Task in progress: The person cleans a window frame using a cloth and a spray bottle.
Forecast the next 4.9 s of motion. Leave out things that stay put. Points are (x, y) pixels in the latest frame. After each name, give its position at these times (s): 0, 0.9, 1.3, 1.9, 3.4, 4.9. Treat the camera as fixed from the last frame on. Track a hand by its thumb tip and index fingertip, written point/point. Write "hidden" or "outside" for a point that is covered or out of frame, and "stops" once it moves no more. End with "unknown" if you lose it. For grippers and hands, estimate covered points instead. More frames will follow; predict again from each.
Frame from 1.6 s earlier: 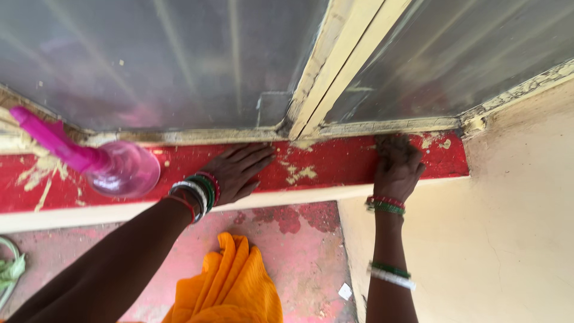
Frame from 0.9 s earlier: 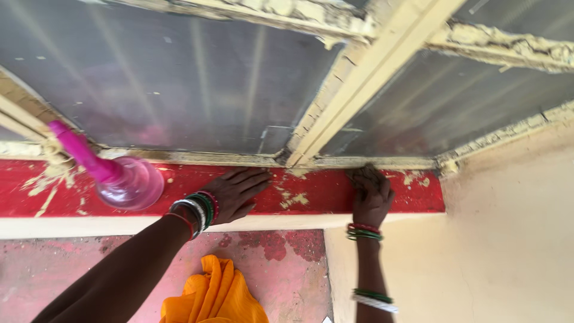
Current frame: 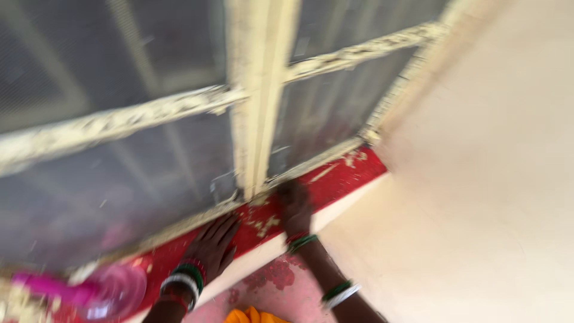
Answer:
dark brown cleaning cloth: (287, 190) (231, 209) (277, 193) (297, 190) (253, 206) (239, 208)
left hand: (233, 249)/(236, 221) (218, 232)/(222, 201) (229, 243)/(235, 206) (229, 248)/(235, 212) (224, 246)/(231, 211) (228, 240)/(234, 204)
right hand: (292, 200)/(291, 184) (236, 227)/(225, 214) (274, 207)/(265, 197) (293, 202)/(287, 195) (259, 220)/(245, 214) (245, 227)/(230, 217)

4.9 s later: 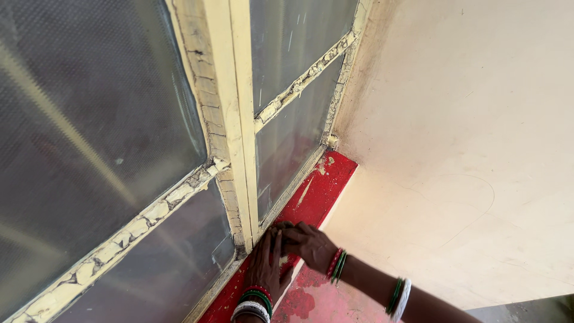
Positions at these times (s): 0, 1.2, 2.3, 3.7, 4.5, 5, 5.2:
dark brown cleaning cloth: (283, 232) (310, 191) (337, 163) (354, 152) (361, 171) (360, 164) (362, 155)
left hand: (290, 265)/(277, 230) (316, 228)/(299, 202) (345, 194)/(327, 170) (347, 199)/(334, 176) stops
right hand: (299, 244)/(280, 244) (322, 200)/(308, 198) (355, 166)/(340, 163) (366, 165)/(357, 156) (377, 178)/(362, 171) (371, 174)/(361, 168) (372, 161)/(364, 154)

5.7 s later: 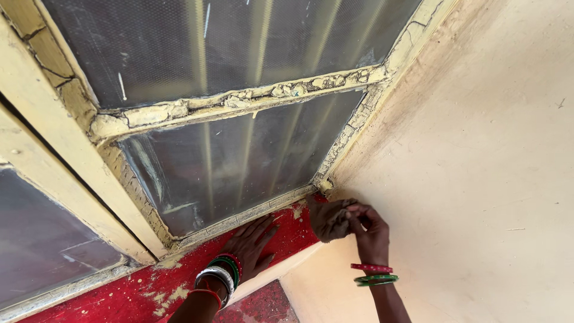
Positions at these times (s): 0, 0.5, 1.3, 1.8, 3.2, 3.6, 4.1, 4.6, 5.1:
dark brown cleaning cloth: (329, 218) (352, 212) (304, 211) (305, 207) (307, 211) (309, 215) (328, 182) (321, 202) (317, 196)
right hand: (347, 216)/(348, 211) (374, 195)/(384, 181) (292, 229)/(296, 208) (297, 227)/(301, 214) (298, 237)/(301, 222) (296, 249)/(301, 236) (316, 199)/(323, 189) (305, 218)/(319, 195) (301, 207)/(313, 181)

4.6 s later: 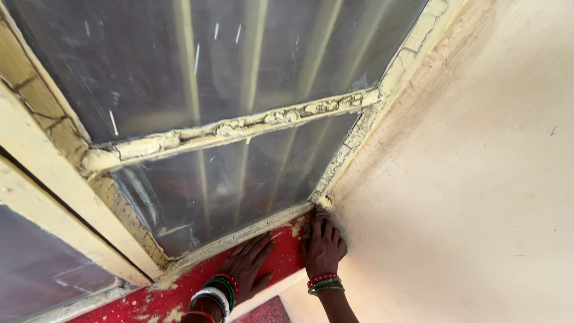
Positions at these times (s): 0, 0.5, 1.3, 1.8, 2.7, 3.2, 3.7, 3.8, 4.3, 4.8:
dark brown cleaning cloth: (319, 224) (315, 218) (316, 216) (310, 218) (312, 214) (311, 204) (316, 196) (315, 186) (306, 217) (340, 161)
right hand: (303, 241)/(317, 216) (300, 230)/(311, 204) (306, 233)/(306, 209) (302, 241)/(296, 217) (303, 231)/(296, 210) (298, 223)/(301, 199) (308, 216)/(311, 192) (306, 205)/(312, 182) (293, 225)/(297, 210) (317, 183)/(346, 161)

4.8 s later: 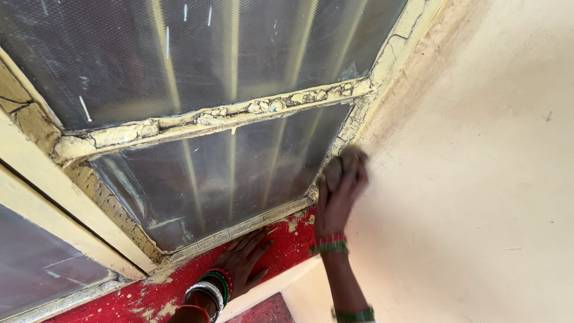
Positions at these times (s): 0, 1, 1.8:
dark brown cleaning cloth: (348, 160) (309, 201) (295, 208)
right hand: (323, 182)/(354, 161) (300, 212)/(310, 192) (292, 228)/(290, 204)

